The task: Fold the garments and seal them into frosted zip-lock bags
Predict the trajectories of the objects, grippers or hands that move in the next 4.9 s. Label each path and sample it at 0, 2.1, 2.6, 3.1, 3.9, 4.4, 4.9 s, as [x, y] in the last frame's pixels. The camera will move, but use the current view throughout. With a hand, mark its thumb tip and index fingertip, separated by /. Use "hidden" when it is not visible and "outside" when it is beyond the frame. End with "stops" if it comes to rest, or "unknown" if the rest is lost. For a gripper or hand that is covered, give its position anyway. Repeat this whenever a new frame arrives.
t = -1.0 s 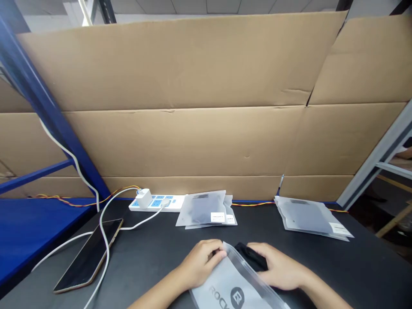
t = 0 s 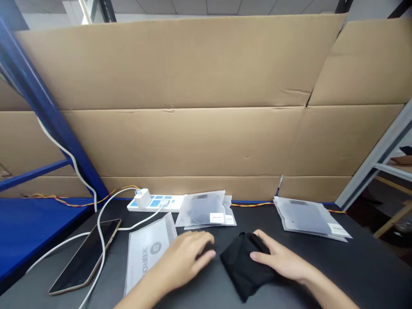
black garment: [248, 264] [256, 293] [269, 291] [271, 294] [251, 279] stops

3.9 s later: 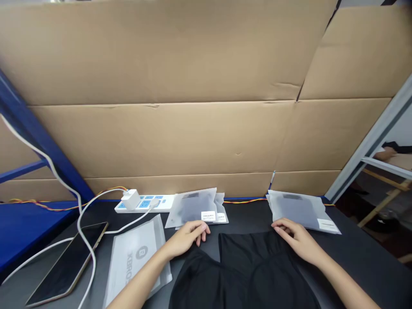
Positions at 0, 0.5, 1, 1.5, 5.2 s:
left hand: [207, 223]/[209, 235] [209, 226]/[210, 237] [210, 226]/[209, 238] [223, 241]/[222, 234] unknown

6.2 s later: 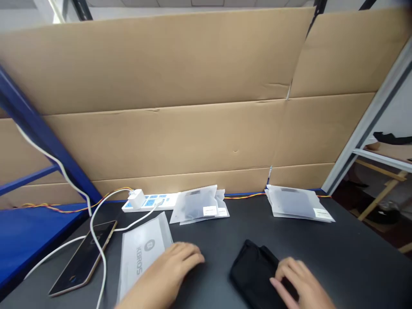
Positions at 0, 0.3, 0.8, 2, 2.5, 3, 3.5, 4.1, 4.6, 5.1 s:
frosted zip-lock bag with ROCKBROS logo: [144, 251] [149, 264] [200, 286] [223, 284] [225, 278] [219, 275] [209, 273] [228, 279] [237, 271] [227, 257]
black garment: [256, 273] [259, 274] [251, 235] [233, 253] [235, 248] [233, 249] hidden hidden hidden hidden
left hand: [183, 265]/[208, 263] [169, 243]/[174, 248] [201, 263]/[209, 252] [217, 262]/[216, 257] [206, 246]/[203, 253] [207, 238]/[200, 250] [205, 235]/[202, 247] [218, 252]/[217, 261] [216, 254]/[206, 262] [234, 288]/[235, 255]
right hand: [273, 279]/[277, 284] [276, 274]/[266, 249] [258, 225]/[253, 217] [240, 273]/[225, 250] [244, 260]/[237, 256] [235, 243]/[230, 256] [232, 265]/[223, 269] [223, 263]/[220, 250] [241, 223]/[246, 222] [243, 227]/[246, 223]

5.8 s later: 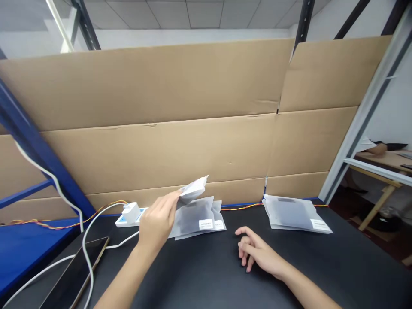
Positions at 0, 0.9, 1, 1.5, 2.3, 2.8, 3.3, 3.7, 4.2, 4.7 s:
frosted zip-lock bag with ROCKBROS logo: [192, 190] [194, 210] stops
frosted zip-lock bag with small print: [294, 213] [294, 213] [294, 213] [294, 213] [294, 213] [281, 211] [227, 291] [230, 302] [206, 284] [213, 288]
left hand: [175, 202]/[181, 194] [213, 276]/[224, 269] [212, 274]/[224, 268] [213, 273]/[224, 268] [213, 277]/[223, 269] [213, 279]/[220, 269] [209, 264]/[209, 268] [215, 269]/[213, 278] [189, 237]/[184, 249] [205, 247]/[206, 255]
right hand: [238, 242]/[237, 237] [239, 248]/[237, 254] [239, 249]/[237, 255] [238, 250]/[237, 256] [259, 228]/[258, 225] [286, 225]/[284, 221] [222, 300]/[224, 292] [214, 270]/[219, 279] [243, 277]/[245, 280] [222, 305]/[220, 277]

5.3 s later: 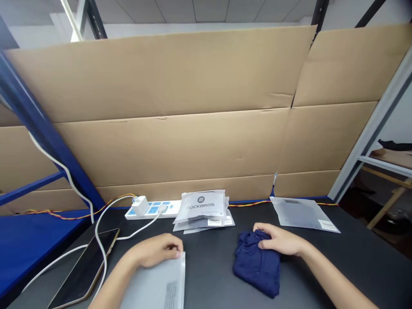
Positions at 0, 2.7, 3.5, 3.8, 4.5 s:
frosted zip-lock bag with small print: [156, 288] [140, 265] stops
navy blue garment: [259, 262] hidden [258, 292] [243, 284] [242, 271]

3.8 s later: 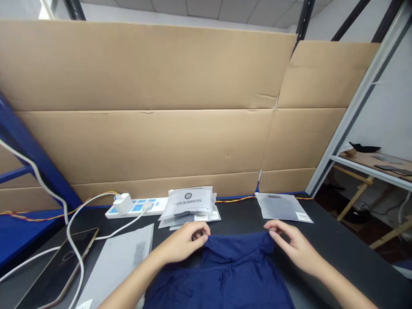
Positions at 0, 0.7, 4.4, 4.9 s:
navy blue garment: [225, 275] [226, 264] hidden hidden
left hand: [205, 239]/[208, 242] [204, 226]/[206, 234] unknown
right hand: [272, 234]/[266, 233] [254, 220]/[254, 226] unknown

